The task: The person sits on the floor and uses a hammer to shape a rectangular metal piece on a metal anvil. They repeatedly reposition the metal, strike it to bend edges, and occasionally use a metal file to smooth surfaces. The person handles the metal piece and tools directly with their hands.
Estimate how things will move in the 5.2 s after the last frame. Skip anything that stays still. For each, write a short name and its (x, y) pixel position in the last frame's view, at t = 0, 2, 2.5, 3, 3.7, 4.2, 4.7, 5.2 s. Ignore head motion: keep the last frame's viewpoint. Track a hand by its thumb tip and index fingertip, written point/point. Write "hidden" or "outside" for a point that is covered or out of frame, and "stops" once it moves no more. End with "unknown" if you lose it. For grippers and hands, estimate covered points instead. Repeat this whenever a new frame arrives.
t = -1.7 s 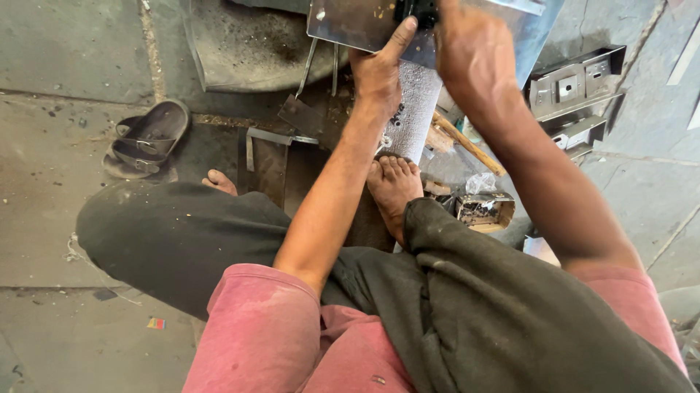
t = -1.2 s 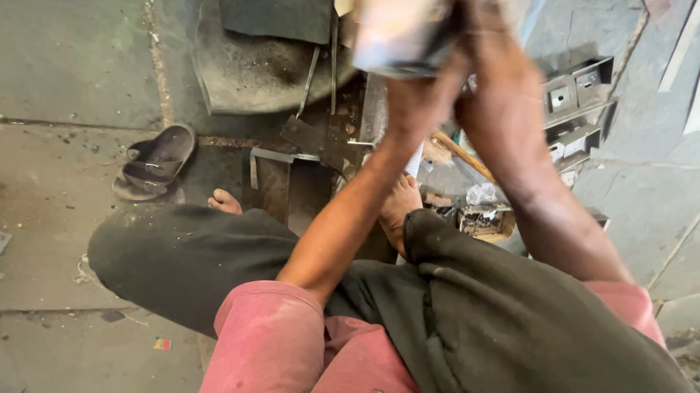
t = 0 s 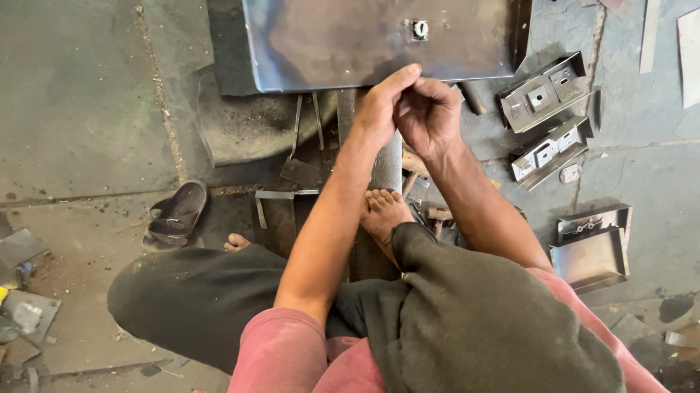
steel panel with hinged door and lock: (383, 38) hidden hidden (380, 25) (403, 40) (412, 29) stops
hammer with long bamboo handle: (448, 163) (448, 163) (448, 163) (448, 163) (437, 159) (465, 120) (450, 48) (433, 41)

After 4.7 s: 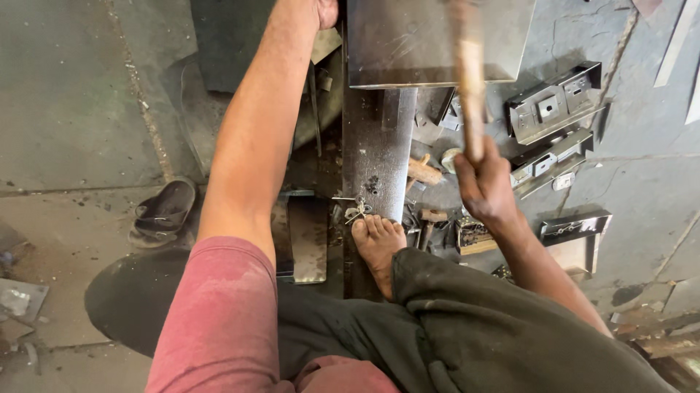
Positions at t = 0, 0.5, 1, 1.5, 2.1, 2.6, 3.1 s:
steel panel with hinged door and lock: (432, 38) (428, 37) (425, 37) (433, 28) (435, 29) (432, 28) (429, 20)
hammer with long bamboo handle: (470, 82) (453, 68) (468, 69) (564, 89) (559, 168) (464, 69) (450, 61)
left hand: (348, 25)/(339, 14) (348, 27)/(339, 16) (347, 29)/(337, 17) (353, 24)/(342, 12) (352, 24)/(340, 13) (355, 24)/(342, 12) (365, 21)/(353, 9)
right hand: (457, 153)/(466, 154) (470, 149)/(474, 154) (482, 148)/(490, 147) (518, 150)/(513, 158) (518, 179)/(525, 187) (475, 146)/(495, 151) (478, 155)/(487, 157)

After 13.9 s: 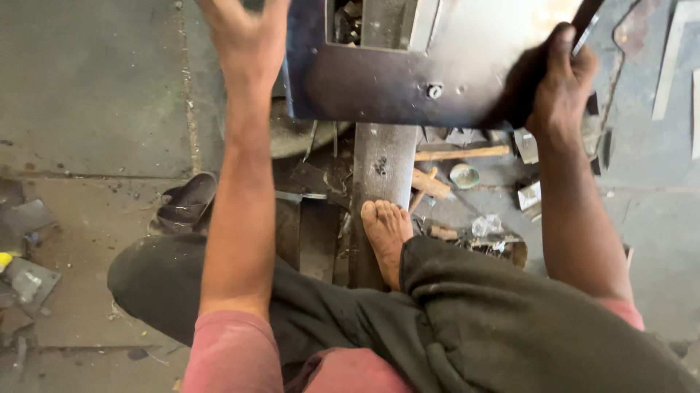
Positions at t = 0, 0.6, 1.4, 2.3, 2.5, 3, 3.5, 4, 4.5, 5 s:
steel panel with hinged door and lock: (437, 55) (435, 58) (494, 74) (393, 82) (392, 78) (389, 81) (420, 82) (394, 18) (367, 17) (363, 7)
left hand: outside (325, 57)/(341, 69) (379, 91)/(388, 96) (320, 117)/(340, 117) (319, 117)/(340, 118) (324, 122)/(342, 120) (336, 113)/(355, 103) (390, 33)/(389, 5) (357, 50)/(350, 8) (350, 45)/(341, 9)
right hand: (566, 32)/(539, 64) (383, 77)/(387, 69) (644, 67)/(584, 47) (405, 66)/(425, 65) (408, 64)/(425, 74) (404, 70)/(424, 73) (410, 194)/(397, 179) (295, 184)/(299, 175) (302, 178)/(306, 169) (303, 174)/(306, 165)

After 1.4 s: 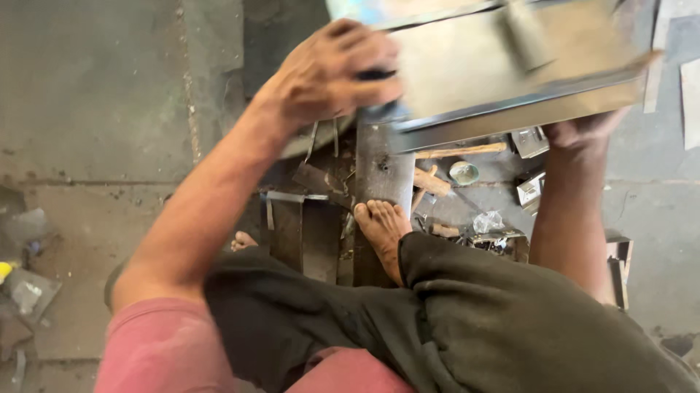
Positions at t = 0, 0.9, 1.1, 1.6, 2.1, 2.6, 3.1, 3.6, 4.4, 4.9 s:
steel panel with hinged door and lock: (492, 66) (393, 79) (391, 76) (389, 79) (420, 77) (393, 16) (369, 12) (365, 3) outside (339, 17)
bunch of small keys: hidden hidden hidden hidden hidden hidden hidden hidden (368, 134) (402, 20)
left hand: (382, 83)/(391, 87) (322, 116)/(342, 116) (320, 116)/(342, 117) (326, 121)/(343, 119) (338, 110)/(357, 99) (389, 30)/(388, 3) (359, 46)/(352, 4) (353, 41)/(343, 5) outside (287, 33)/(278, 23)
right hand: (635, 55)/(577, 39) (405, 63)/(424, 62) (407, 61)/(424, 70) (403, 67)/(423, 69) (416, 183)/(402, 170) (297, 185)/(301, 176) (304, 179)/(308, 170) (305, 175)/(308, 166) (380, 139)/(376, 127) (433, 17)/(435, 11)

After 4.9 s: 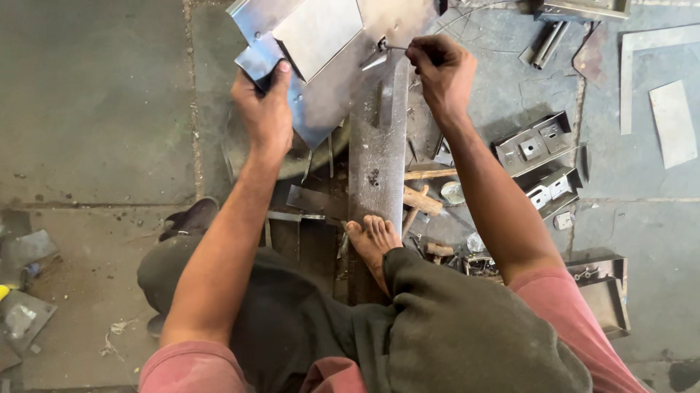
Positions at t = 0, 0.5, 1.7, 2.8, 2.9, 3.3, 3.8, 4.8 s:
steel panel with hinged door and lock: (328, 49) (326, 59) (333, 55) (332, 66) (334, 68) (338, 72) (339, 69) (349, 71)
bunch of small keys: (385, 51) (384, 54) (388, 65) (387, 70) (385, 69) (383, 79) (385, 76) (387, 70)
left hand: (282, 63)/(275, 54) (282, 68)/(276, 66) (265, 71)/(268, 67) (263, 80)/(263, 75) (265, 83)/(265, 76) (268, 87)/(269, 82) (275, 87)/(273, 88) (280, 89)/(278, 87)
right hand: (412, 48)/(414, 44) (391, 56)/(397, 52) (302, 97)/(301, 85) (374, 62)/(398, 53) (389, 60)/(400, 73) (406, 57)/(407, 69) (352, 64)/(356, 39) (396, 72)/(398, 80)

